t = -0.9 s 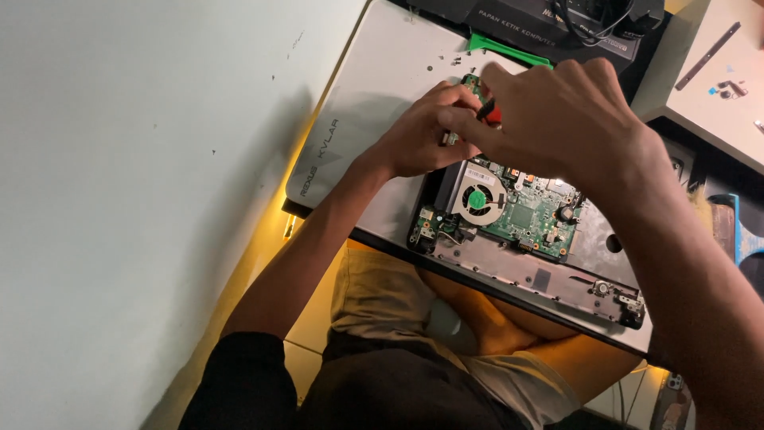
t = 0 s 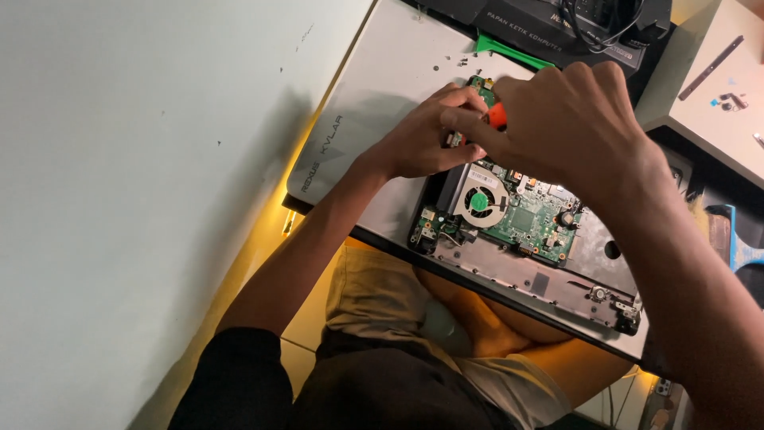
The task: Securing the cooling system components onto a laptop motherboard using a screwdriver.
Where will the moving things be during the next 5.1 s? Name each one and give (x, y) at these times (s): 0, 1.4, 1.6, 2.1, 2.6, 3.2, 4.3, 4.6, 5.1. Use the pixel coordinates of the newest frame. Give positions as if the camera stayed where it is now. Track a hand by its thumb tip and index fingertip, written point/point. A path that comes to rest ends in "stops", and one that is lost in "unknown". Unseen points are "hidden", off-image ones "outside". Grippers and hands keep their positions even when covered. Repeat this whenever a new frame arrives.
orange and black screwdriver: (497, 116) (486, 121) (489, 120) (488, 120) (476, 121) (480, 116) (481, 134) (462, 140) (477, 137)
left hand: (481, 151)/(482, 142) (480, 151)/(474, 152) (474, 153)/(464, 144) (479, 150)/(473, 152) (479, 148)/(453, 151) (449, 106)/(471, 97) (440, 106)/(434, 115) stops
right hand: (450, 116)/(513, 117) (454, 128)/(503, 113) (449, 137)/(508, 121) (449, 120)/(515, 125) (451, 128)/(488, 109) (455, 113)/(499, 121) (479, 144)/(495, 126) (466, 141)/(492, 133) (463, 145)/(491, 134)

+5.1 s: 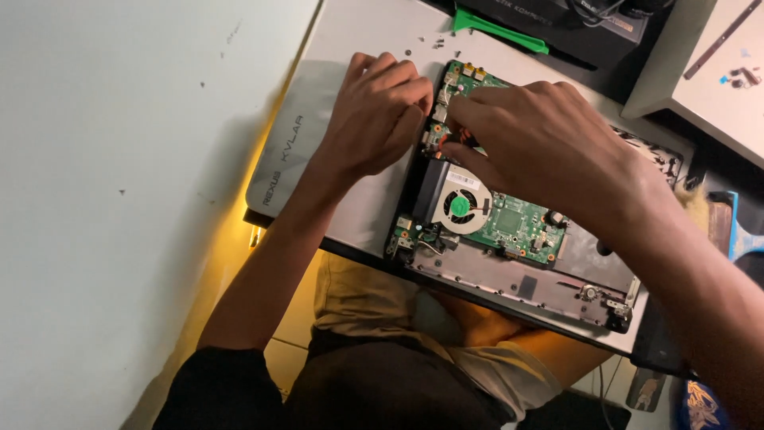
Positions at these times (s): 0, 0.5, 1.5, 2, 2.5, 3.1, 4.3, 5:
orange and black screwdriver: (457, 140) (606, 154) (585, 183) (573, 180) (608, 161) (625, 115) (608, 123) (594, 124)
left hand: (415, 103)/(413, 119) (462, 246)/(489, 175) (463, 242)/(484, 179) (477, 72)/(465, 67) (430, 29)/(432, 37) (440, 62)/(459, 59) (457, 35)/(467, 38) (461, 28)/(458, 32)
right hand: (441, 151)/(472, 135) (599, 151)/(614, 148) (580, 183)/(589, 180) (559, 185)/(579, 175) (596, 171)/(616, 150) (617, 129)/(635, 115) (602, 136)/(618, 121) (592, 135)/(604, 120)

